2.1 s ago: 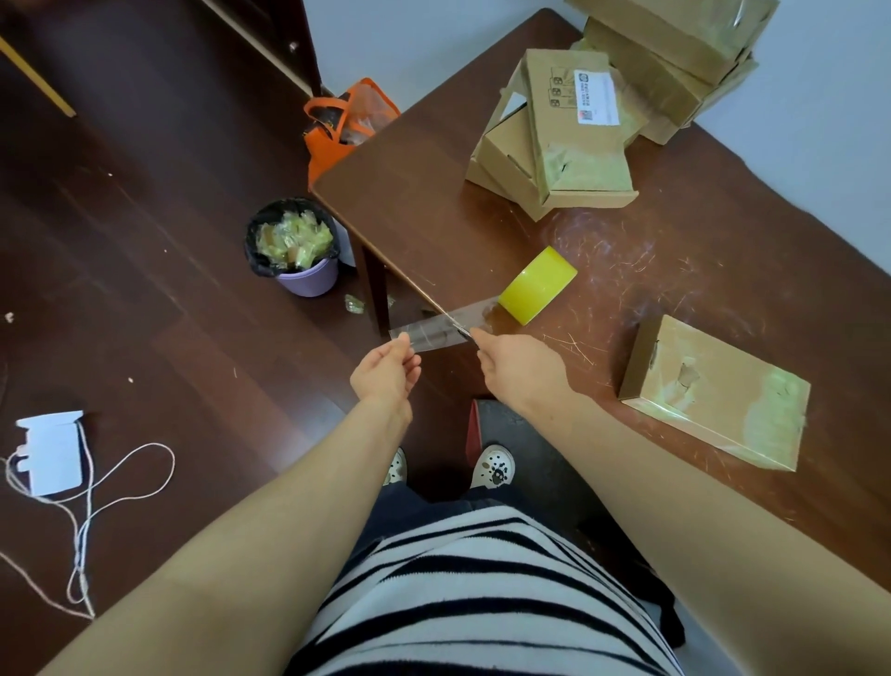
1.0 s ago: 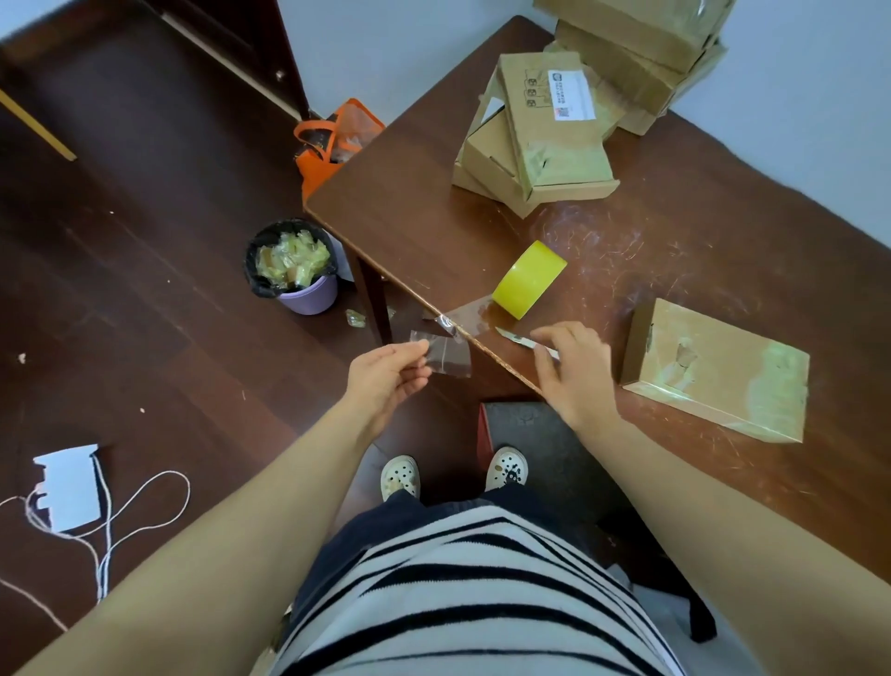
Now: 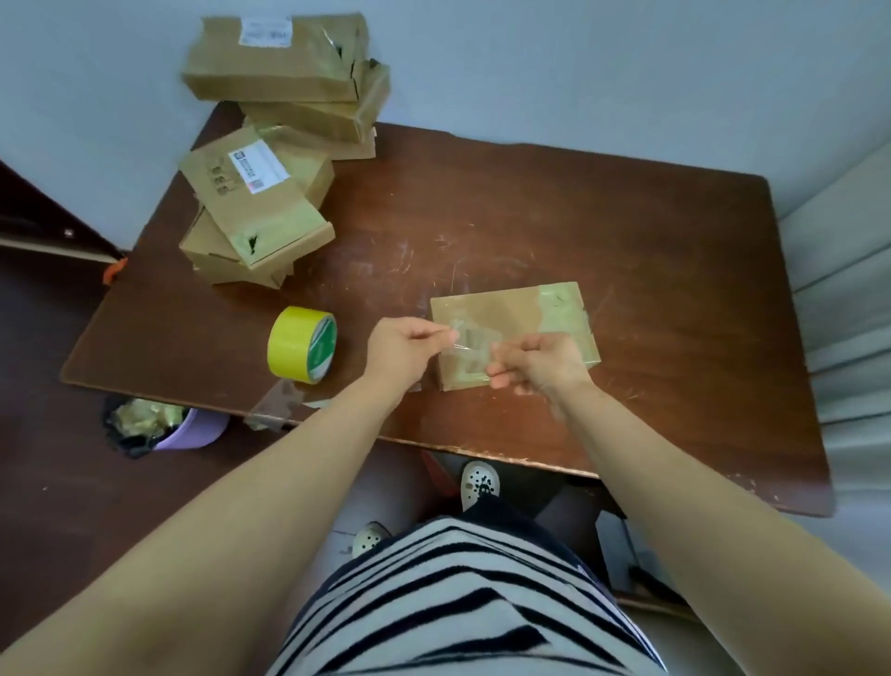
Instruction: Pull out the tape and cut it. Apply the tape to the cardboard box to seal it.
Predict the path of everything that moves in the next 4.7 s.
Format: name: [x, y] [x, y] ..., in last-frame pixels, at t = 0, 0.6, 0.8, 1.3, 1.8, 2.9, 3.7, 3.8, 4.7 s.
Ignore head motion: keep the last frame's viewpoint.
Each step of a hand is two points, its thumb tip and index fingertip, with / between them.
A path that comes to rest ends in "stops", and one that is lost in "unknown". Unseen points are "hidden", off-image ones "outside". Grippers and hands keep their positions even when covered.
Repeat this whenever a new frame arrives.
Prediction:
clear tape strip: [472, 348] [481, 335] [476, 339] [476, 341] [474, 339] [468, 321] stops
left hand: [455, 332]/[450, 328] [477, 316]/[472, 312] [473, 320]/[469, 318] [477, 315]/[472, 320] [475, 319]/[462, 298] [473, 384]/[489, 329] [478, 382]/[475, 301] [470, 375]/[481, 320] [480, 383]/[482, 309]
right hand: [491, 350]/[495, 356] [488, 351]/[489, 356] [482, 355]/[484, 359] [480, 360]/[477, 361] [480, 361]/[487, 383] [503, 334]/[529, 298] [504, 333]/[529, 299] [506, 332]/[531, 296] [553, 317]/[570, 285]

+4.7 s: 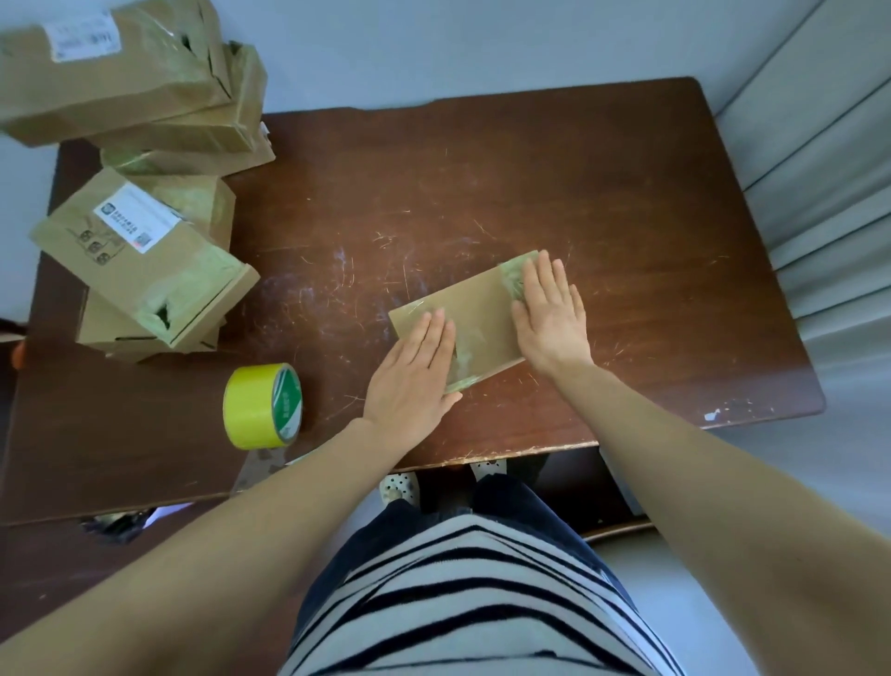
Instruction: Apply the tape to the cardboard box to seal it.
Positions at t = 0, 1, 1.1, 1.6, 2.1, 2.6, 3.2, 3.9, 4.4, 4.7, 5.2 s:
yellow tape roll: [262, 406] [262, 406] [262, 406] [253, 429] [259, 427] [230, 430] [258, 430] [222, 424] stops
metal craft knife: [348, 438] [348, 438] [348, 438] [348, 438] [348, 438] [348, 438] [348, 438] [321, 451] [303, 461] [343, 439] [248, 505]
clear tape strip: hidden hidden hidden hidden hidden [189, 496] [207, 543] [231, 552] [226, 554] [229, 549] [223, 557]
left hand: [466, 389]/[447, 312] [175, 382]/[194, 350] [144, 435]/[154, 406] [254, 483]/[254, 499] [234, 470]/[243, 474] [151, 527]/[149, 544] [180, 586]/[180, 600] [217, 587]/[224, 595] [214, 596]/[214, 610] [214, 589]/[217, 604] [207, 596]/[214, 614]
right hand: [523, 298]/[531, 258] [326, 374]/[310, 381] [300, 377]/[285, 382] [232, 442]/[211, 409] [241, 445]/[232, 409] [167, 431]/[205, 425] [223, 447]/[209, 439] [245, 514]/[258, 507] [318, 454]/[296, 448] [368, 430]/[356, 416] [261, 507]/[282, 492]

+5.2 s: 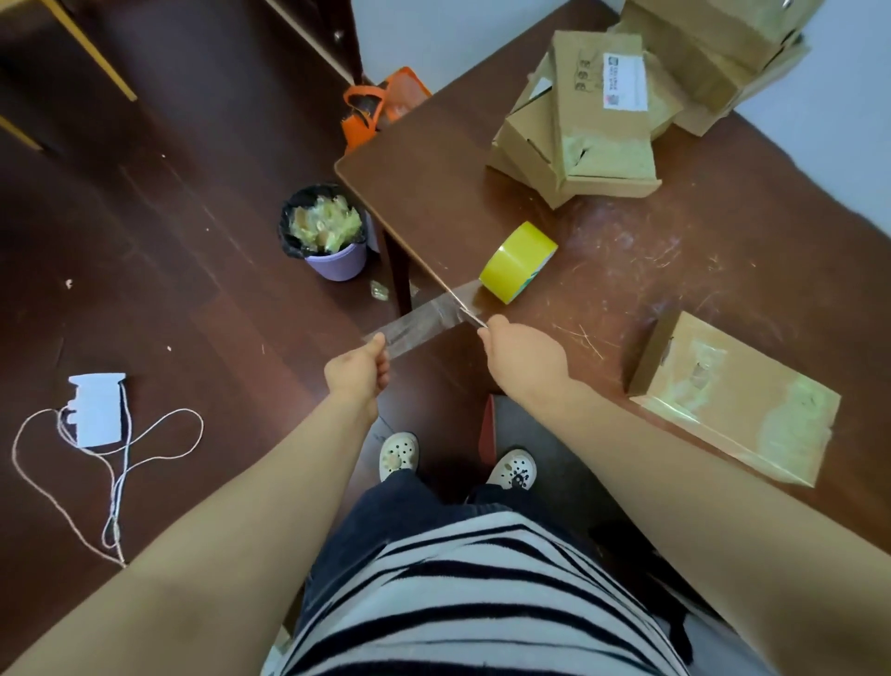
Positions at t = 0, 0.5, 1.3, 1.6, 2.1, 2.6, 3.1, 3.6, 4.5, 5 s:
metal craft knife: [472, 316] [471, 337] [569, 350] [606, 355] stops
cardboard box: [737, 397] [737, 397] [737, 397] [737, 397] [737, 397] [737, 397] [737, 397] [737, 397] [731, 385] [717, 386]
clear tape strip: [416, 326] [350, 354] [614, 311] [794, 335] outside outside outside outside outside outside
left hand: [384, 335]/[381, 349] [344, 338]/[340, 352] [542, 266]/[545, 299] [645, 275]/[641, 297] [831, 377]/[825, 383] [838, 386]/[831, 388] [820, 374]/[800, 372] [813, 371]/[780, 366] [759, 485]/[844, 423] [756, 472]/[812, 426]
right hand: [485, 326]/[496, 333] [490, 345]/[495, 358] [560, 354]/[547, 325] [659, 356]/[662, 356] [834, 456]/[833, 460] [829, 454]/[827, 458] [805, 442]/[813, 448] [803, 441]/[831, 456] [821, 452]/[780, 446] [811, 448]/[786, 432]

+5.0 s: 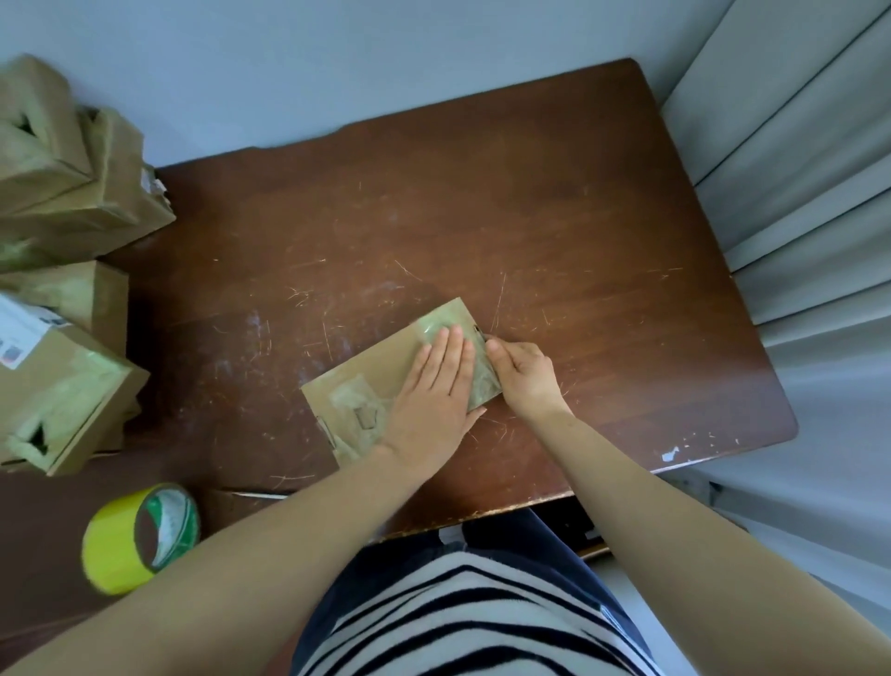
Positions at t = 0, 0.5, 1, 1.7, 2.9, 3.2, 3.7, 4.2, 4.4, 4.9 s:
yellow tape roll: [141, 538] [141, 538] [141, 538] [141, 538] [141, 538] [139, 548] [187, 528] [195, 532] [187, 532] [205, 465]
left hand: [484, 406]/[466, 341] [481, 407]/[438, 293] [487, 414]/[477, 351] [470, 401]/[471, 344] [311, 455]/[314, 468] [45, 651]/[93, 635] [159, 583]/[173, 593] [154, 592]/[158, 603] [140, 599]/[136, 614] [90, 479]/[83, 497]
right hand: [491, 343]/[477, 339] [491, 341]/[481, 336] [491, 343]/[479, 335] [490, 341]/[470, 353] [305, 364]/[266, 366] [67, 560]/[49, 552] [88, 589]/[112, 567] [131, 599]/[136, 569] [114, 599]/[118, 571] [117, 505]/[146, 514]

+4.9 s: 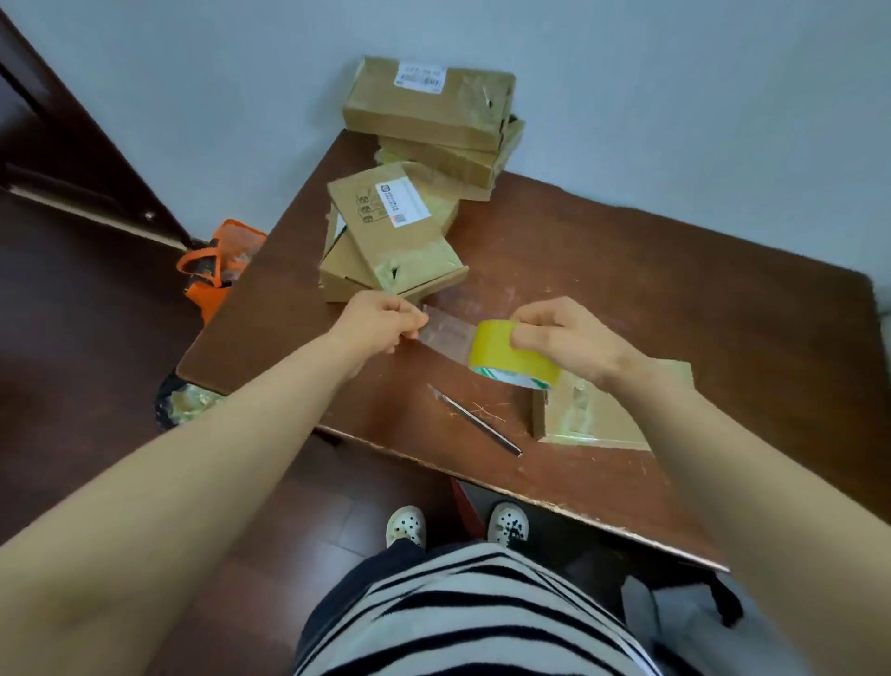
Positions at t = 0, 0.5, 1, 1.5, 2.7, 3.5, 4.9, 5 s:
yellow tape roll: [514, 354] [661, 443] [700, 435] [689, 423] [687, 418] [691, 420] [659, 493] [658, 498]
left hand: [423, 318]/[420, 326] [643, 341]/[626, 351] [680, 343]/[664, 354] [667, 347]/[651, 357] [663, 364]/[669, 347] [629, 455]/[667, 356] [679, 402]/[685, 359] [680, 419]/[693, 377]
right hand: [500, 337]/[513, 353] [691, 424]/[677, 451] [747, 414]/[745, 453] [730, 393]/[742, 434] [725, 386]/[732, 424] [739, 393]/[733, 378] [677, 450]/[688, 469] [676, 451]/[685, 470]

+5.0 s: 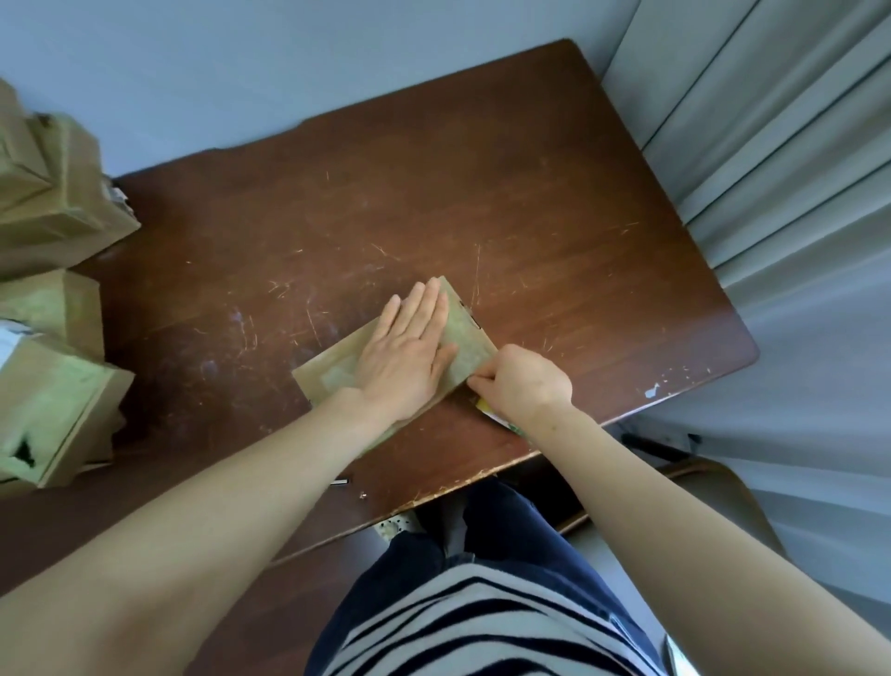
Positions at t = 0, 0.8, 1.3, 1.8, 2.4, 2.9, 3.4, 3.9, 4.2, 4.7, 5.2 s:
yellow tape roll: [496, 411] [499, 389] [479, 396] [464, 377] [430, 331] [510, 431] [508, 430] [514, 429] [512, 408] [470, 402] [415, 312]
cardboard box: [394, 365] [368, 399] [360, 352] [368, 373] [381, 379] [390, 380] [387, 380] [387, 389] [381, 403] [364, 369] [347, 405]
left hand: [456, 343]/[444, 289] [437, 387]/[438, 295] [423, 342]/[399, 256] [405, 343]/[425, 265] [444, 419]/[379, 305] [447, 431]/[391, 309] [467, 348]/[453, 295] [468, 413]/[452, 336] [460, 399]/[444, 322] [408, 386]/[403, 317] [397, 342]/[400, 305]
right hand: [471, 375]/[490, 384] [444, 344]/[436, 330] [447, 333]/[446, 351] [424, 310]/[426, 329] [427, 314]/[406, 281] [481, 381]/[483, 396] [488, 364]/[498, 376] [478, 372]/[488, 377] [469, 362]/[471, 340] [433, 361]/[444, 339] [397, 271]/[393, 240]

